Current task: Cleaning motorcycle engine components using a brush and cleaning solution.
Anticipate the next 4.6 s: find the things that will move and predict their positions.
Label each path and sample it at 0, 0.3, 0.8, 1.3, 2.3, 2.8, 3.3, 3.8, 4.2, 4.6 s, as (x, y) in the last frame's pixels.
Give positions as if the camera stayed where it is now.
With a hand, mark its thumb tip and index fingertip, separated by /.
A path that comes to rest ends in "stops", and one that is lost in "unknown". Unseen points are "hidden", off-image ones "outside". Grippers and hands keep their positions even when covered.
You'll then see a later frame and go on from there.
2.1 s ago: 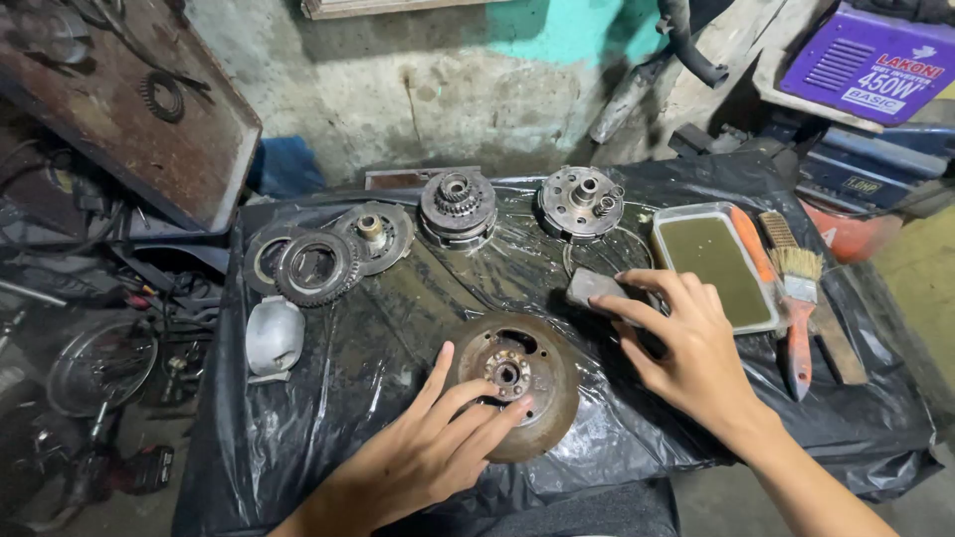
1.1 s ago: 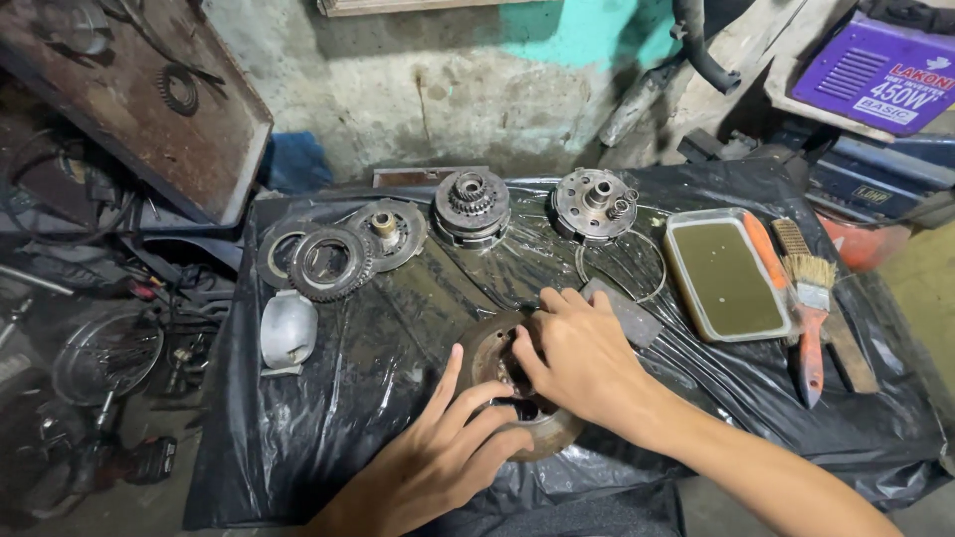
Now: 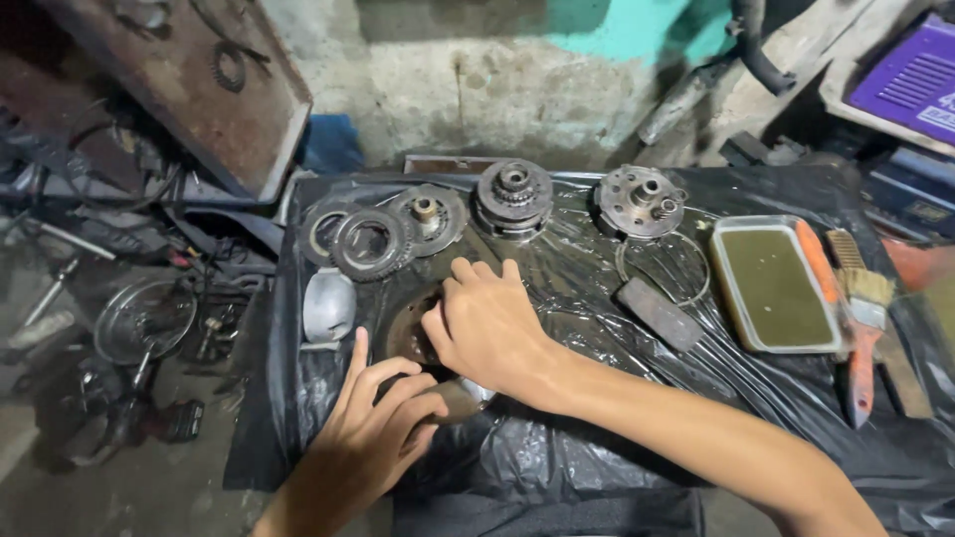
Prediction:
rusty round flywheel: (440, 358) (407, 367) (419, 369) stops
grey sanding block: (660, 313) (660, 313) (667, 317) (674, 322) (614, 227) (598, 217) (576, 230) (590, 220) (561, 245) (582, 248)
curved silver metal cover: (328, 306) (328, 306) (328, 306) (338, 303) (515, 243) (550, 255) (545, 231) (547, 237) (542, 214) (497, 192)
left hand: (427, 413)/(435, 412) (392, 427)/(403, 420) (285, 327)/(274, 315) (333, 297)/(324, 313) (506, 249)/(502, 247) (561, 264)/(552, 261) (551, 259)/(545, 252) (555, 263)/(546, 252) (532, 256)/(529, 237) (491, 229)/(481, 217)
right hand: (434, 308)/(458, 319) (412, 328)/(435, 336) (545, 257)/(555, 245) (635, 289)/(651, 285) (593, 252)/(611, 192) (584, 240)/(590, 197) (576, 268)/(574, 243) (585, 263)/(585, 233) (568, 271)/(563, 243) (596, 276)/(589, 219)

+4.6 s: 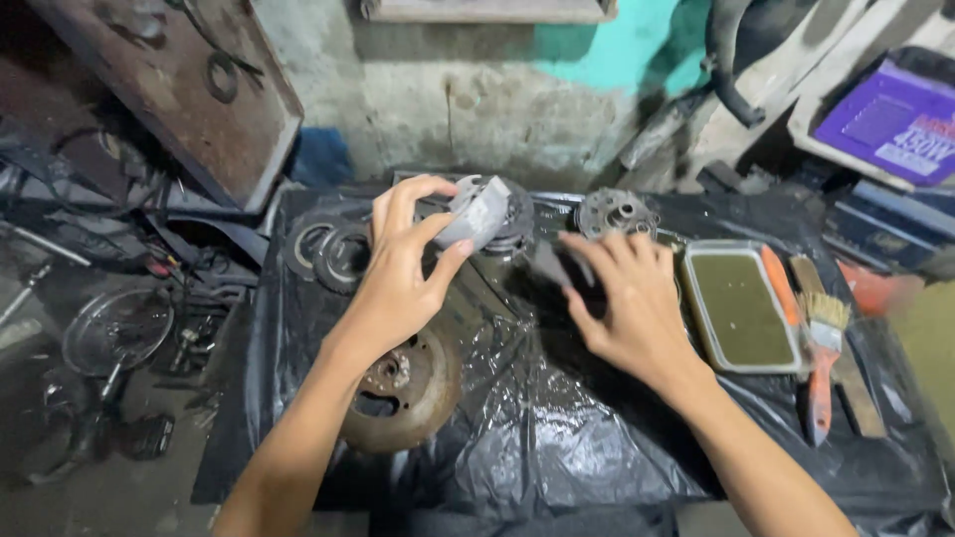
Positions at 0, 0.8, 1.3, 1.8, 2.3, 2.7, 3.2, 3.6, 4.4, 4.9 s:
rusty round flywheel: (395, 382) (376, 394) (373, 395) (364, 383) (370, 353) stops
grey sanding block: (555, 268) (554, 317) (554, 317) (554, 317) (565, 314) (651, 270) (556, 308) (562, 312) (764, 238) (799, 251)
curved silver metal cover: (476, 213) (429, 186) (411, 178) (417, 182) (522, 233) (550, 255) (536, 257) (522, 246) (517, 248) (524, 253)
left hand: (469, 248)/(460, 236) (432, 223)/(420, 207) (415, 220)/(405, 201) (418, 223)/(410, 203) (512, 268)/(507, 257) (548, 280)/(540, 278) (534, 275)/(525, 273) (521, 265)/(512, 268) (514, 270)/(504, 265) (518, 272)/(512, 277)
right hand: (570, 296)/(565, 241) (373, 411)/(400, 329) (377, 399)/(398, 340) (349, 371)/(363, 316) (590, 354)/(591, 299) (648, 306)/(667, 264) (555, 340)/(575, 298) (693, 335)/(711, 322) (755, 280)/(799, 271) (844, 296)/(864, 331)

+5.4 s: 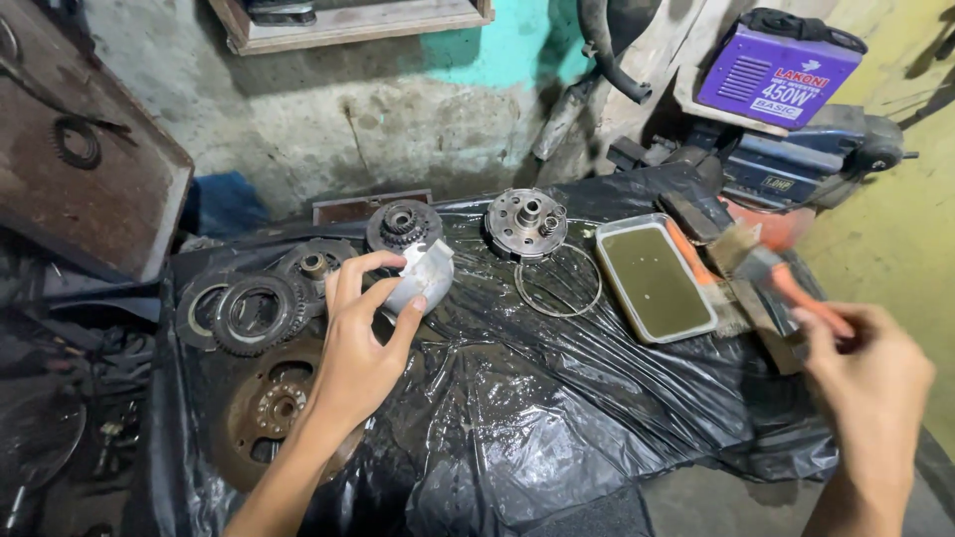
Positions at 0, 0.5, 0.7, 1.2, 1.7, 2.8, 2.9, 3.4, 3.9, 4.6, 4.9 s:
curved silver metal cover: (422, 277) (429, 283) (427, 283) (431, 285) (422, 299) (421, 293) (424, 294) (420, 283) (432, 284) (434, 297) (432, 308)
orange paintbrush with grey tip: (783, 280) (725, 272) (702, 271) (601, 180) (483, 251) (479, 259) (479, 263) (457, 275) (476, 273) (510, 249) (513, 253)
left hand: (419, 301)/(417, 297) (425, 305)/(423, 303) (425, 306)/(423, 299) (428, 306)/(427, 304) (436, 312)/(428, 309) (440, 315)/(424, 305) (440, 313)/(425, 300) (423, 315)/(411, 293) (433, 319)/(422, 299) (438, 320)/(422, 305) (438, 327)/(426, 320)
right hand: (806, 316)/(821, 314) (751, 259)/(761, 255) (712, 258)/(717, 263) (622, 159)/(629, 152) (525, 211)/(525, 197) (533, 224)/(533, 208) (530, 227)/(529, 212) (515, 253)/(509, 234) (531, 237)/(522, 219) (556, 207)/(544, 190) (550, 205)/(539, 188)

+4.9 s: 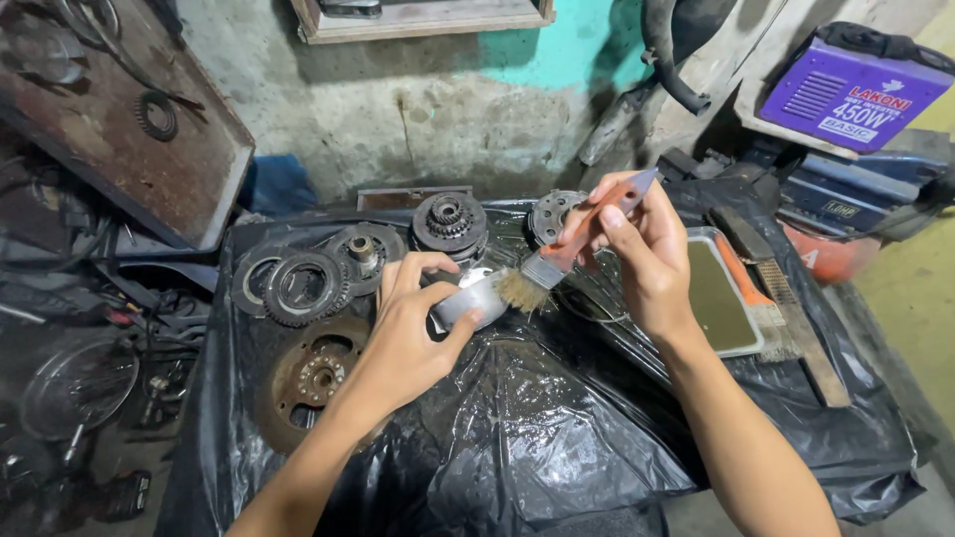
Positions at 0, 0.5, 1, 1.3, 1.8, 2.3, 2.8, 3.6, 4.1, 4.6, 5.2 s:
curved silver metal cover: (473, 300) (489, 334) (479, 337) (476, 333) (479, 318) (482, 316) (479, 316) (484, 315) (473, 322) stops
orange paintbrush with grey tip: (567, 251) (564, 253) (552, 290) (555, 283) (554, 280) (540, 281) (533, 269) (547, 271) (539, 278) (532, 270) (532, 271)
left hand: (478, 318)/(466, 311) (490, 358)/(471, 348) (466, 345)/(449, 334) (460, 362)/(448, 335) (491, 340)/(469, 323) (462, 353)/(455, 330) (445, 331)/(448, 299) (472, 333)/(463, 327) (453, 343)/(448, 340) (450, 327)/(440, 326) (448, 330)/(440, 326)
right hand: (605, 207)/(593, 190) (601, 212)/(589, 200) (573, 257)/(565, 248) (588, 244)/(580, 234) (593, 252)/(588, 239) (568, 250)/(560, 236) (564, 225)/(555, 218) (563, 241)/(556, 228) (565, 241)/(558, 226) (564, 234)/(559, 220) (563, 241)/(560, 227)

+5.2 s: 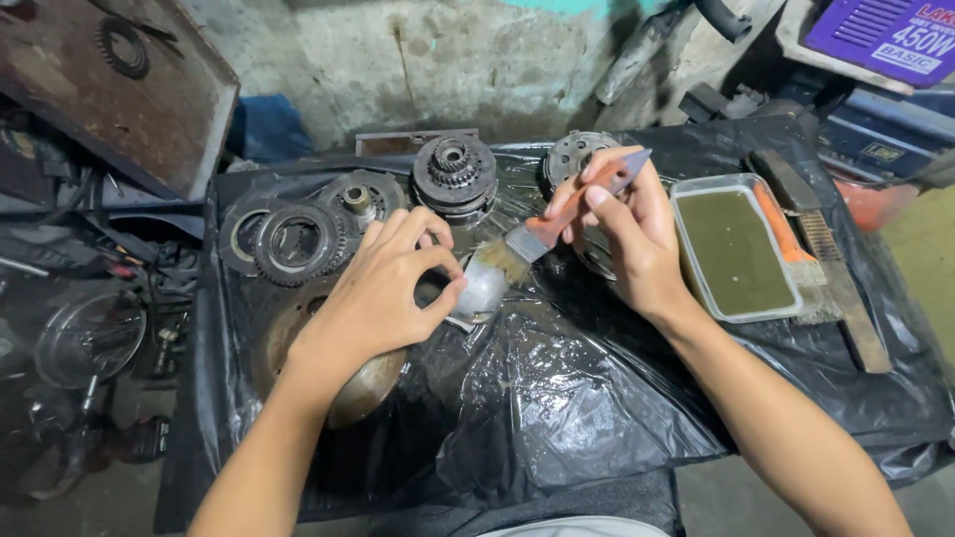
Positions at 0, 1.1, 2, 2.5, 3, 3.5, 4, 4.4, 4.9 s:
orange paintbrush with grey tip: (552, 225) (559, 245) (523, 312) (491, 331) (508, 315) (517, 310) (514, 318) (518, 316) (530, 296)
right hand: (591, 189)/(587, 173) (575, 212)/(573, 200) (511, 321)/(517, 303) (505, 352)/(495, 355) (524, 327)/(512, 328) (507, 329)/(513, 307) (498, 338)/(504, 311) (510, 336)/(521, 313) (531, 303)/(541, 283)

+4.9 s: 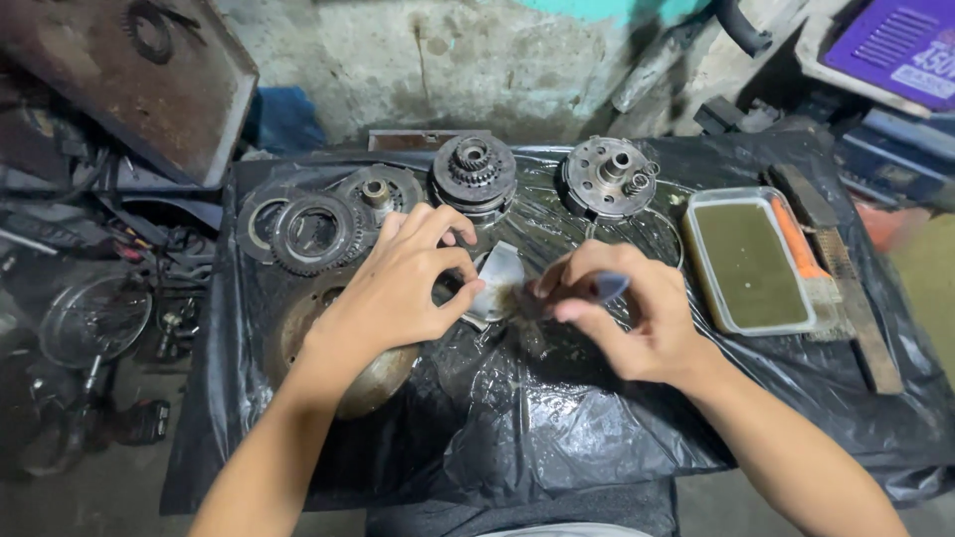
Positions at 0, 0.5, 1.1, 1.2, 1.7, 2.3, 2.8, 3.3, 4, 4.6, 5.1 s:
orange paintbrush with grey tip: (552, 297) (574, 219) (581, 222) (581, 231) (585, 226) (582, 229) (587, 219) (584, 230) (586, 231) (578, 214) (583, 222)
right hand: (554, 304)/(564, 284) (628, 189)/(621, 184) (626, 182)/(617, 181) (612, 189)/(605, 190) (622, 188)/(611, 186) (625, 187)/(615, 184) (643, 184)/(631, 179) (625, 185)/(613, 184) (621, 192)/(612, 191) (632, 187)/(622, 181) (630, 190)/(621, 190)

